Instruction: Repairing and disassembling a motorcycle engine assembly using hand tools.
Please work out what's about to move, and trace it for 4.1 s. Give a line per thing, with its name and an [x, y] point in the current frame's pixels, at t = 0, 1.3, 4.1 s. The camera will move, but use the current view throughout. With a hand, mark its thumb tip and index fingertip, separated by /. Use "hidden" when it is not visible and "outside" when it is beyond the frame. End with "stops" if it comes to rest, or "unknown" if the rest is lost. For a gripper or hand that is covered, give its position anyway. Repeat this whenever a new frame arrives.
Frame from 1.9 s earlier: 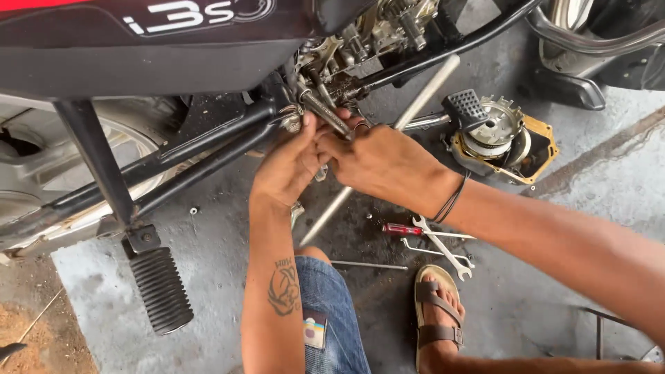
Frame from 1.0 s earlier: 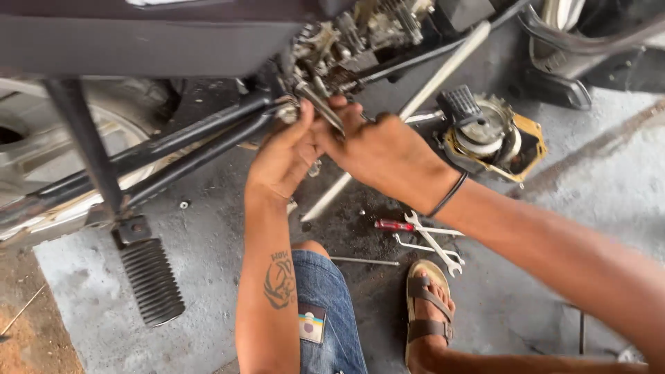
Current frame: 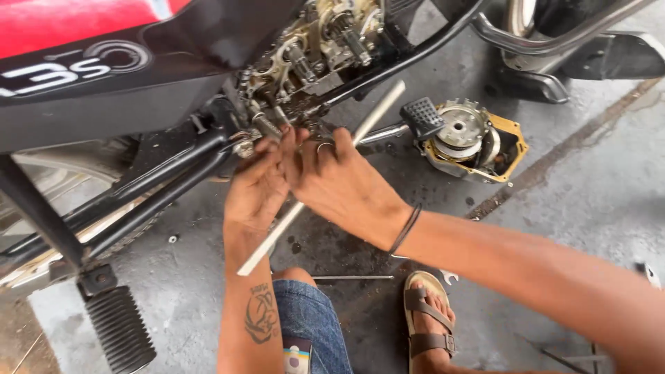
steel T-handle socket wrench: [322, 175] [341, 232] [335, 226]
left hand: [272, 149]/[276, 134] [321, 178]/[328, 183] [292, 211]/[281, 216]
right hand: [313, 170]/[297, 129] [357, 227]/[334, 208] [266, 81]/[270, 97]

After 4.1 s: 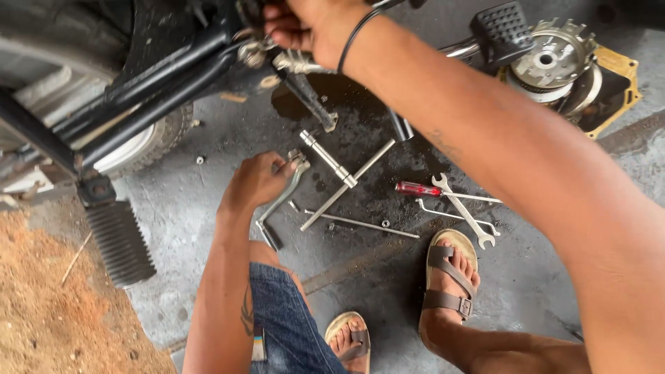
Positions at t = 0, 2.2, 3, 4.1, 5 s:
small steel nut: [199, 160] [199, 160] [196, 169] hidden [305, 212]
left hand: [294, 164]/[283, 167] [305, 152]/[292, 159] [202, 168]/[193, 157] [301, 218]/[304, 209] [152, 319]/[152, 315]
right hand: outside/[271, 9] outside [387, 282]/[379, 268] [454, 253]/[427, 227] [429, 239]/[399, 226]

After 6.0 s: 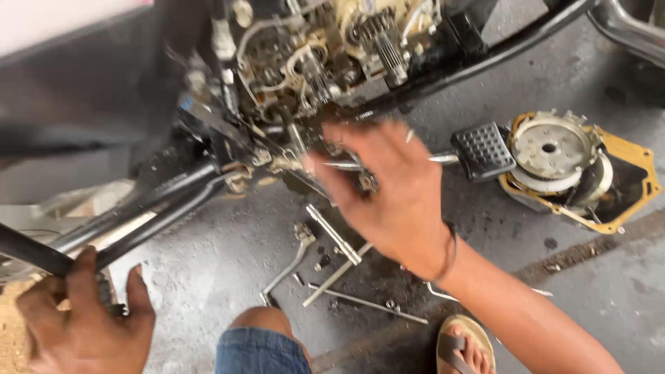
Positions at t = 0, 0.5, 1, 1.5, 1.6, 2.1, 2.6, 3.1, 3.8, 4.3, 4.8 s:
steel T-handle socket wrench: [353, 258] [353, 258] [353, 258] [353, 258] [343, 248] [350, 248] [346, 264] [328, 279] [411, 340] [344, 296] [344, 257]
left hand: [133, 278]/[82, 257] [130, 276]/[88, 252] [120, 278]/[88, 260] [124, 275]/[73, 243] [120, 275]/[67, 245] [133, 277]/[82, 249] [137, 274]/[85, 256] [139, 266]/[84, 246] [337, 336]/[277, 254] [335, 231]/[325, 196] [176, 195]/[156, 204]
right hand: [315, 161]/[332, 132] [284, 19]/[309, 23] [286, 27]/[293, 45] [365, 255]/[357, 242] [364, 252]/[357, 236] [359, 259]/[346, 230] [356, 273]/[335, 235] [343, 294]/[348, 291] [440, 359]/[417, 308] [341, 344]/[352, 269] [321, 248]/[322, 235]

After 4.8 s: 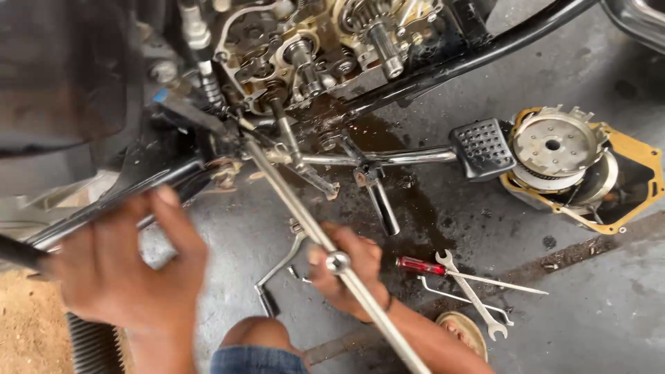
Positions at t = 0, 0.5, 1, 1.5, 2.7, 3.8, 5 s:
steel T-handle socket wrench: [337, 262] [347, 207] [302, 230] [290, 215] [237, 226] [264, 221] [286, 197]
left hand: [157, 197]/[137, 206] [137, 182]/[135, 166] [140, 179]/[136, 169] [135, 179]/[128, 165] [282, 230]/[309, 256] [284, 221]/[311, 245] [296, 211]/[323, 224]
right hand: [315, 250]/[317, 236] [314, 202]/[308, 201] [286, 201]/[297, 208] [275, 191]/[291, 199] [425, 345]/[432, 334] [315, 306]/[337, 252] [333, 270]/[312, 263]

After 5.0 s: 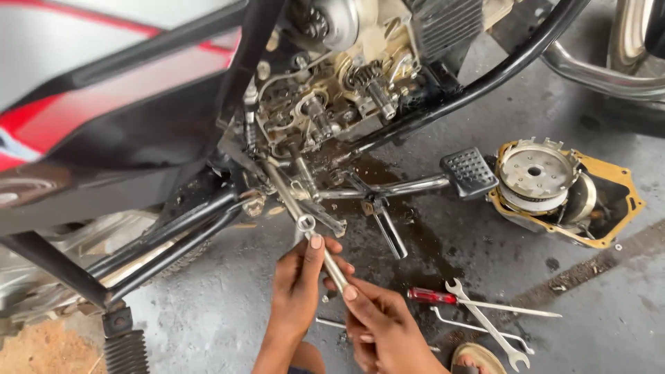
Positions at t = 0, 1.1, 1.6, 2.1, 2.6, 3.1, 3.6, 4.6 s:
steel T-handle socket wrench: [306, 224] [388, 285] [384, 175] [355, 159] [353, 166] [350, 171] [353, 167] [329, 165]
left hand: [313, 239]/[335, 250] [371, 291]/[387, 277] [399, 180]/[403, 200] [373, 157]/[373, 178] [370, 164]/[370, 186] [365, 163]/[366, 179] [372, 167]/[377, 181] [355, 164]/[362, 173]
right hand: [347, 289]/[327, 287] [468, 373]/[453, 346] [463, 338]/[470, 268] [447, 330]/[451, 253] [453, 340]/[456, 263] outside/[588, 304] outside unknown

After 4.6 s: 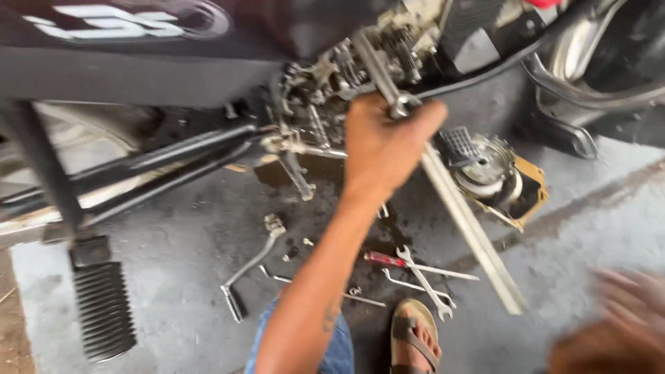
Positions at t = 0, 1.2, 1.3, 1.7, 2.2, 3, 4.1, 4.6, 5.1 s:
steel T-handle socket wrench: [407, 114] [294, 266] [302, 256] [360, 252] [390, 247] [381, 249] [370, 249] [298, 281] [270, 286]
left hand: [442, 114]/[433, 128] [296, 278]/[287, 263] [303, 271]/[293, 257] [334, 266]/[325, 247] [345, 258]/[338, 240] [382, 274]/[371, 249] [375, 267]/[368, 246] [324, 286]/[325, 273] [262, 299]/[265, 288]

